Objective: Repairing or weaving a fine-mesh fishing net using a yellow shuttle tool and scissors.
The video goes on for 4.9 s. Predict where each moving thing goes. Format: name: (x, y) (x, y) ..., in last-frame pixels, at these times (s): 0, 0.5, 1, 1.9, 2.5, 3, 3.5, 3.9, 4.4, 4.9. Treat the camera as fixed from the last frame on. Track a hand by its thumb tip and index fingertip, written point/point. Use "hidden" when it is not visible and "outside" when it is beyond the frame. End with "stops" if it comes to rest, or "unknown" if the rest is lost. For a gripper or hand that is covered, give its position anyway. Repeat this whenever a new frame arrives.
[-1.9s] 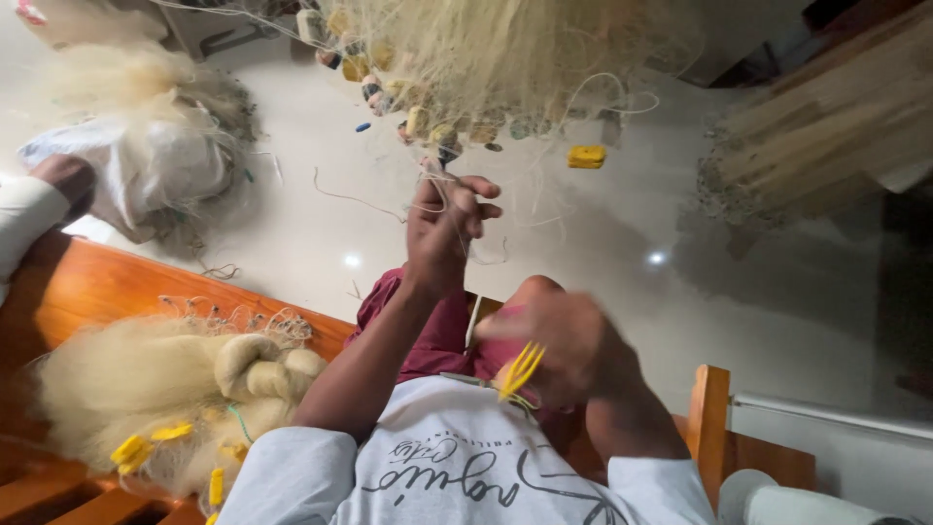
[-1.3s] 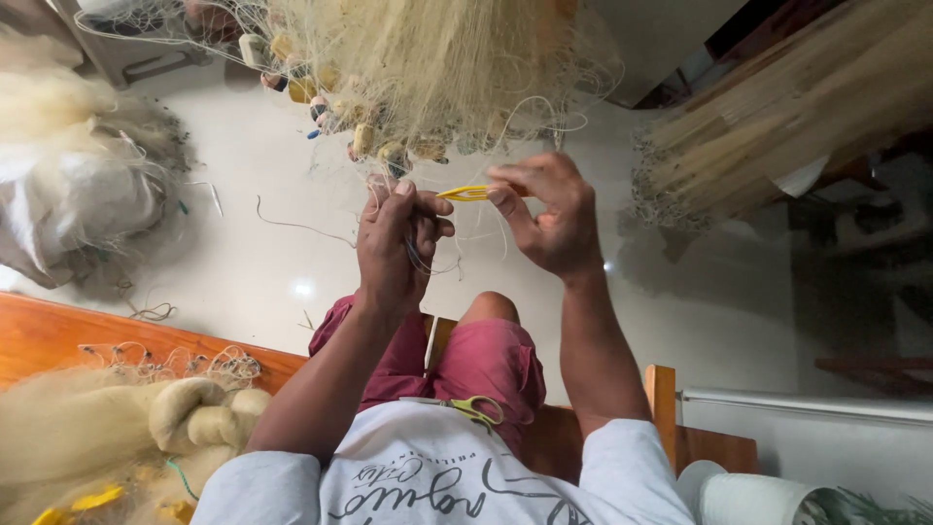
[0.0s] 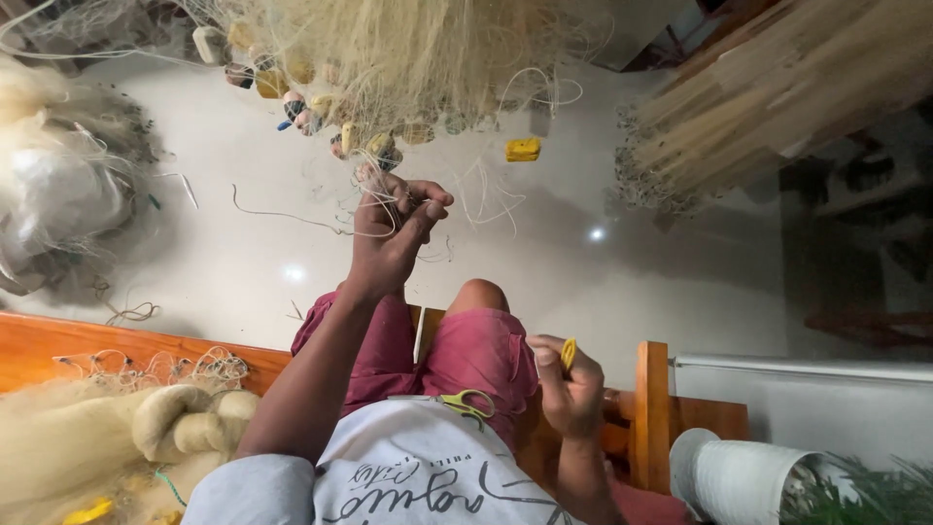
yellow netting shuttle: (569, 356) (496, 413) (572, 351) (493, 434) (478, 233) (452, 225) (410, 302) (489, 305) (502, 260) (460, 200)
fine-mesh fishing net with floats: (401, 80) (405, 93) (393, 80) (377, 39) (367, 73) (358, 85) (364, 64) (382, 67) (398, 90) (369, 108)
left hand: (433, 205)/(402, 210) (456, 217)/(412, 224) (398, 212)/(410, 213) (346, 177)/(366, 181) (365, 216)/(370, 215) (368, 229)/(374, 226) (396, 200)/(401, 196) (386, 189)/(374, 181) (419, 220)/(376, 211) (420, 267)/(377, 245)
right hand: (543, 352)/(530, 340) (470, 411)/(457, 395) (541, 335)/(526, 323) (456, 425)/(436, 394) (500, 243)/(496, 214) (462, 227)/(462, 206) (406, 313)/(400, 307) (496, 326)/(478, 319) (515, 273)/(507, 250) (480, 196)/(429, 219)

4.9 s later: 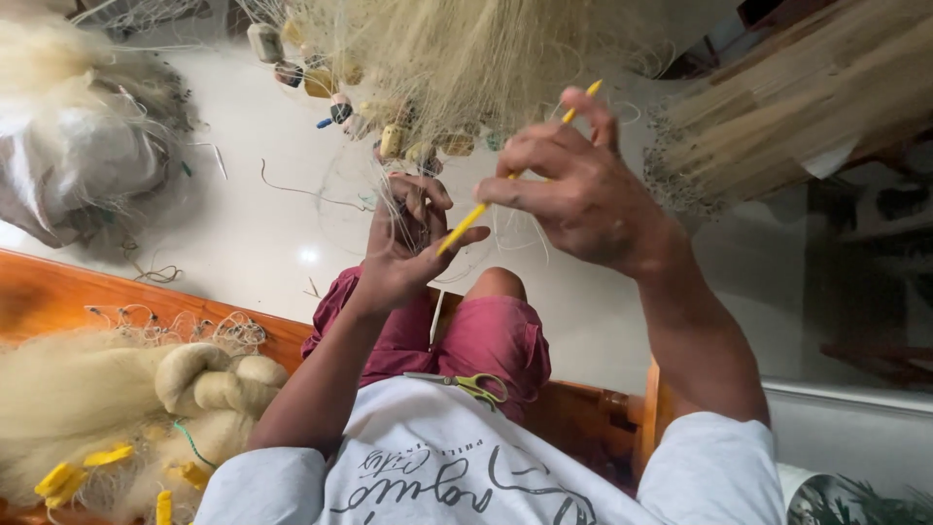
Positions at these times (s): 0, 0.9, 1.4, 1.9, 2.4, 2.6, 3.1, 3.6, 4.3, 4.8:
yellow netting shuttle: (510, 178) (644, 312) (590, 310) (647, 351) (650, 356) (604, 394) (527, 353) (483, 188) (468, 176) (605, 238)
fine-mesh fishing net with floats: (430, 80) (409, 70) (426, 74) (446, 85) (435, 87) (422, 87) (405, 81) (412, 69) (446, 68) (442, 71)
left hand: (462, 242)/(423, 217) (424, 193)/(404, 191) (427, 190)/(405, 189) (436, 206)/(416, 202) (442, 222)/(420, 220) (433, 220)/(418, 219) (406, 195)/(393, 197) (379, 180)/(387, 185) (440, 174)/(451, 186) (425, 175)/(437, 184)
right hand: (531, 176)/(477, 195) (620, 322)/(633, 309) (545, 315)/(525, 304) (597, 345)/(572, 332) (587, 345)/(571, 361) (548, 386)/(522, 375) (512, 402)/(488, 290) (480, 185)/(482, 170) (458, 190)/(471, 153) (597, 262)/(604, 216)

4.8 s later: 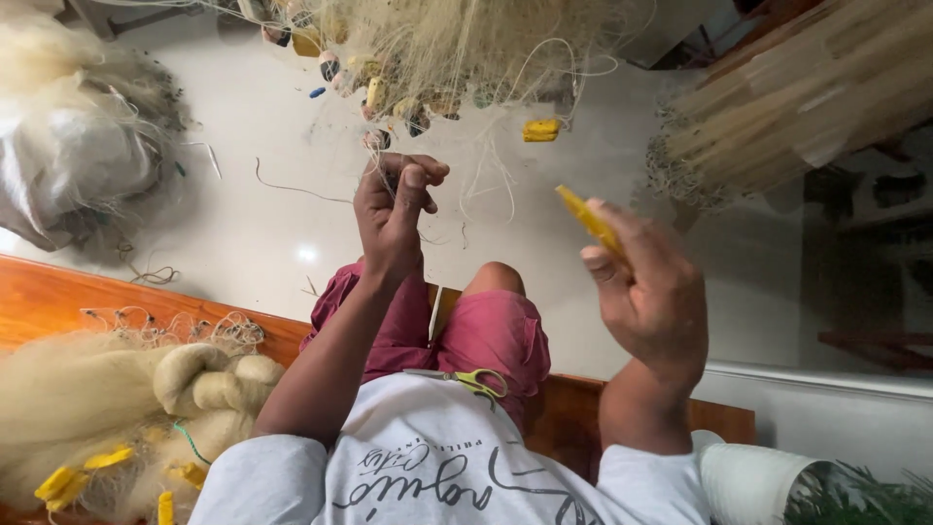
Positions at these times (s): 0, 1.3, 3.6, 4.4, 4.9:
yellow netting shuttle: (598, 229) (559, 289) (596, 323) (452, 165) (506, 169)
fine-mesh fishing net with floats: (430, 61) (409, 53) (409, 77) (408, 72) (406, 84)
left hand: (414, 168)/(427, 178) (370, 180)/(394, 179) (398, 189)/(394, 209) (378, 174)/(395, 192) (386, 196)/(381, 212)
right hand: (590, 253)/(597, 206) (528, 289)/(512, 283) (615, 304)/(617, 309) (455, 165)/(433, 133) (503, 200)/(507, 174)

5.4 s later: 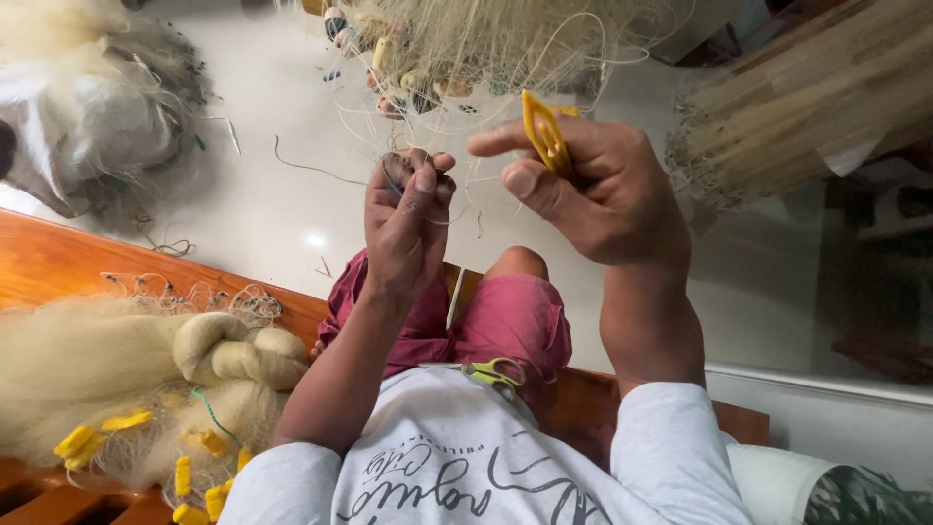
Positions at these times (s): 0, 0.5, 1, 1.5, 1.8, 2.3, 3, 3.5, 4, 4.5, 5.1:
yellow netting shuttle: (548, 139) (523, 52) (574, 55) (618, 57) (670, 161) (690, 271) (580, 353) (548, 195) (527, 164) (499, 168) (598, 226)
fine-mesh fishing net with floats: (452, 48) (417, 44) (437, 47) (458, 57) (471, 58) (473, 53) (479, 55) (476, 54) (462, 47) (472, 42) (491, 31)
left hand: (428, 177)/(414, 195) (433, 166)/(427, 184) (438, 163)/(436, 175) (453, 177)/(447, 191) (472, 179)/(460, 170) (466, 164)/(468, 163) (486, 159)/(466, 162) (421, 140)/(430, 155) (435, 148)/(443, 172) (493, 142)/(492, 161) (474, 138)/(470, 148)
right hand: (507, 172)/(478, 150) (470, 93)/(441, 33) outside/(547, 65) (548, 42)/(523, 17) (602, 151)/(576, 117) (623, 251)/(594, 228) (506, 336)/(504, 319) (577, 216)/(542, 165) (513, 157)/(519, 150) (492, 165)/(502, 134) (593, 243)/(600, 214)

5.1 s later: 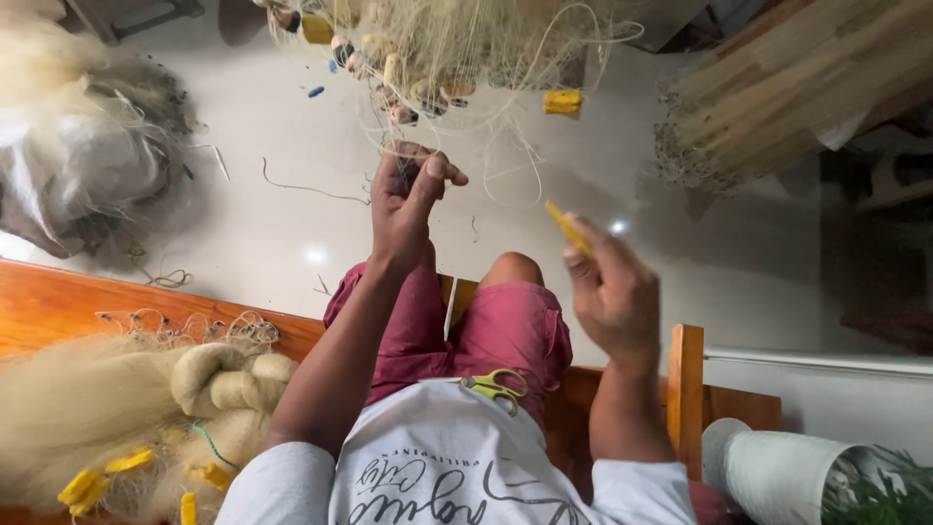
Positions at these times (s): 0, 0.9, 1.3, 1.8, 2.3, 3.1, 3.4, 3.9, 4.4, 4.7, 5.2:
yellow netting shuttle: (574, 235) (576, 328) (504, 198) (480, 174) (491, 190) (525, 348) (565, 358) (520, 153) (448, 207) (646, 310) (549, 311)
fine-mesh fishing net with floats: (445, 51) (434, 24) (417, 23) outside outside (464, 7) (452, 4) outside (423, 2) (456, 13) (487, 30)
left hand: (439, 159)/(437, 168) (483, 200)/(465, 185) (407, 157)/(412, 173) (408, 159)/(410, 175) (473, 164)/(479, 183) (468, 184)/(449, 194) (466, 206)/(449, 199) (395, 171)/(404, 193) (445, 169)/(450, 190) (487, 174)/(492, 193) (490, 192)/(478, 198)
right hand: (570, 252)/(575, 222) (528, 340)/(511, 305) (525, 198)/(516, 175) (483, 168)/(487, 159) (479, 192)/(487, 163) (494, 339)/(483, 333) (529, 359)/(513, 330) (510, 157)/(515, 134) (462, 212)/(469, 172) (624, 284)/(616, 270) (534, 319)/(521, 306)

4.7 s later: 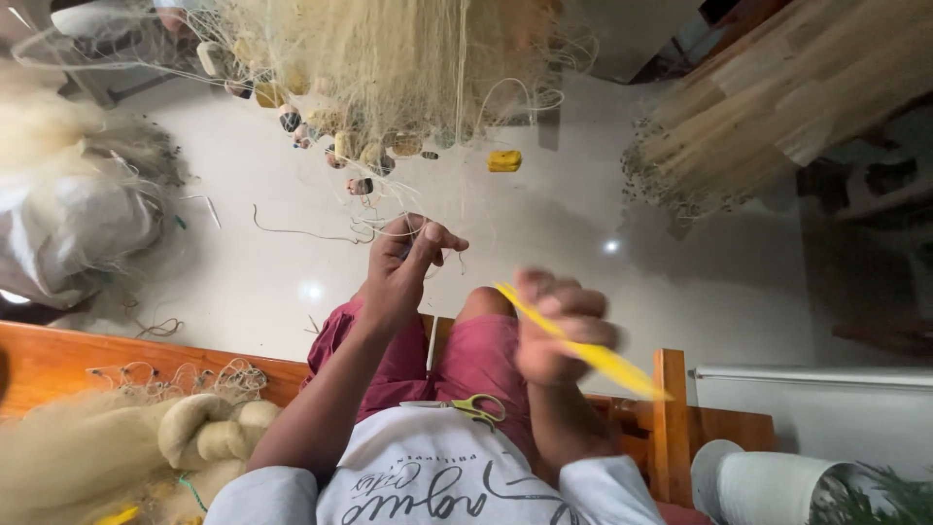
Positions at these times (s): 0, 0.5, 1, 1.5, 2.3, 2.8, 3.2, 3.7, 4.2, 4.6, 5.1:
yellow netting shuttle: (580, 344) (513, 344) (555, 327) (411, 288) (398, 264) (395, 269) (402, 281) (396, 279) (395, 279) (387, 274) (451, 286)
green-handled scissors: (465, 405) (465, 405) (465, 405) (465, 405) (461, 404) (511, 368) (533, 261) (511, 232) (505, 229) (522, 272) (457, 409)
fine-mesh fishing net with floats: (397, 88) (429, 97) (419, 100) (398, 98) (395, 87) (395, 92) (389, 93) (373, 86) (376, 81) (395, 75) (420, 60)
left hand: (437, 223)/(445, 239) (444, 238)/(434, 244) (441, 253)/(432, 245) (426, 249)/(446, 241) (407, 228)/(402, 227) (404, 230)/(398, 226) (415, 239)/(412, 235) (413, 239)/(410, 234) (413, 241)/(412, 233) (399, 235)/(390, 224) (461, 248)/(459, 235)
right hand: (559, 321)/(552, 308) (498, 353)/(488, 340) (526, 335)/(516, 317) (432, 309)/(434, 277) (463, 415)/(461, 391) (511, 367)/(505, 361) (551, 272)/(552, 243) (547, 239)/(525, 214) (540, 233)/(516, 209) (537, 288)/(532, 253) (482, 419)/(468, 403)

